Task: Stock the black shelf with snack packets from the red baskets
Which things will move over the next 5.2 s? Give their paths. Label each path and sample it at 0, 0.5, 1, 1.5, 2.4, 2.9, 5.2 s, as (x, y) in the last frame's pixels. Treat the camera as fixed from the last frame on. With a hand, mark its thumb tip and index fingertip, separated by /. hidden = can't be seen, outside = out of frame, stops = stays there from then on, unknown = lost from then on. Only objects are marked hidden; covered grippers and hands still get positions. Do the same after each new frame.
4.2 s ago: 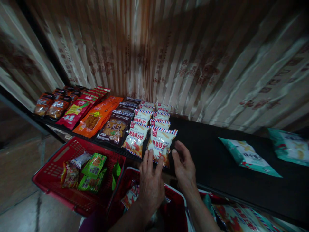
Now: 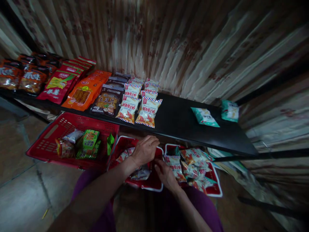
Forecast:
white shrimp snack packet with striped edges: hidden (141, 167) (159, 173) hidden outside hidden outside
left hand: (155, 145)/(160, 143) (147, 179)/(148, 177) (150, 175)/(150, 175) unknown
right hand: (156, 166)/(152, 162) (153, 176)/(148, 173) (185, 178)/(181, 167) unknown

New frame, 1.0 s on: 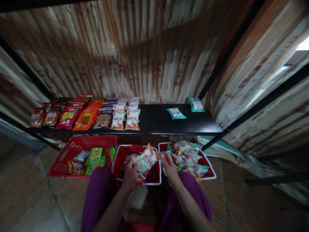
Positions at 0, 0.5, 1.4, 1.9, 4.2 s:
white shrimp snack packet with striped edges: (146, 160) (157, 196) (135, 207) outside (147, 213)
left hand: (139, 161)/(140, 163) (142, 210)/(142, 194) (125, 171)/(124, 177) (142, 189)/(141, 193) (141, 203)/(143, 190)
right hand: (161, 156)/(161, 152) (177, 183)/(173, 176) outside/(142, 222) outside/(149, 222) (167, 210)/(162, 194)

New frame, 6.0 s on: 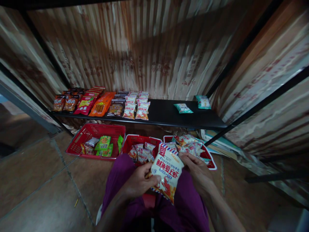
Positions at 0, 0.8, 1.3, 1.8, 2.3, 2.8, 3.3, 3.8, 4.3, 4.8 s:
white shrimp snack packet with striped edges: (167, 171) (167, 169) (165, 162) (159, 154) (153, 148) (155, 150) stops
left hand: (163, 178)/(163, 172) (162, 177)/(162, 170) (163, 172)/(161, 166) (158, 165)/(157, 160) (153, 159)/(151, 152) (150, 158)/(151, 155) (149, 154)/(151, 155) (151, 151)/(151, 153) (152, 152)/(152, 154) (153, 154)/(152, 154)
right hand: (177, 154)/(177, 156) (176, 148)/(176, 150) (170, 141)/(173, 144) (174, 141)/(170, 141) (166, 160)/(164, 155) (165, 162)/(164, 156) (164, 162)/(164, 157) (158, 168)/(158, 169) (156, 171)/(158, 171) (161, 167)/(162, 168)

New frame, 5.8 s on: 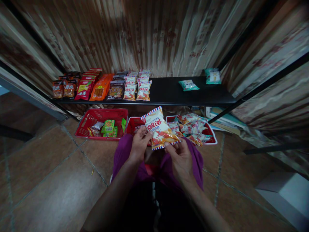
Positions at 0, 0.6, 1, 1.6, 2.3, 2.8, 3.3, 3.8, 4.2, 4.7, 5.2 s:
white shrimp snack packet with striped edges: (160, 129) (156, 130) (152, 131) (161, 141) (162, 141) (159, 138) (157, 135) (156, 135) (151, 129) (151, 129) (149, 128)
left hand: (154, 132)/(150, 129) (152, 130)/(153, 125) (157, 140)/(152, 129) (163, 152)/(159, 135) (162, 146)/(161, 138) (151, 136)/(154, 135) (151, 143)/(149, 135) (155, 139)/(155, 134) (149, 131)/(149, 129) (150, 131)/(151, 131) (151, 132)/(149, 128)
right hand: (165, 143)/(171, 139) (164, 148)/(158, 143) (158, 151)/(152, 147) (158, 124)/(157, 125) (160, 118)/(158, 120) (164, 114)/(162, 115) (165, 116)/(166, 118) (164, 115)/(164, 117) (160, 127)/(160, 123) (160, 132)/(160, 125) (160, 133)/(153, 124)

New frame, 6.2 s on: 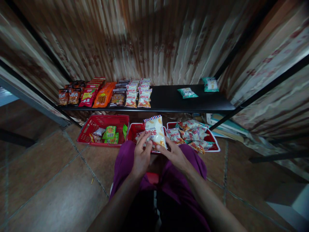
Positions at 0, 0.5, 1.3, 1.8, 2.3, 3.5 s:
white shrimp snack packet with striped edges: (155, 133) (161, 132) (164, 113) (167, 87) (161, 82) (158, 81)
left hand: (151, 141)/(152, 133) (157, 143)/(151, 134) (159, 123)/(157, 119) (162, 97)/(161, 92) (160, 86)/(157, 85) (160, 86)/(159, 85)
right hand: (157, 145)/(155, 137) (166, 140)/(162, 136) (168, 121)/(166, 121) (169, 93)/(170, 93) (163, 87)/(164, 87) (161, 87)/(162, 86)

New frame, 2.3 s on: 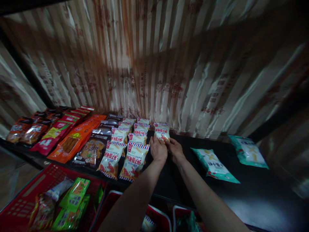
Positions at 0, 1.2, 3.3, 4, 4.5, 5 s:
white shrimp snack packet with striped edges: (162, 133) (157, 131) (153, 138) stops
left hand: (159, 140)/(156, 136) (160, 139)/(158, 135) outside unknown
right hand: (165, 140)/(165, 137) (162, 138)/(162, 135) outside unknown

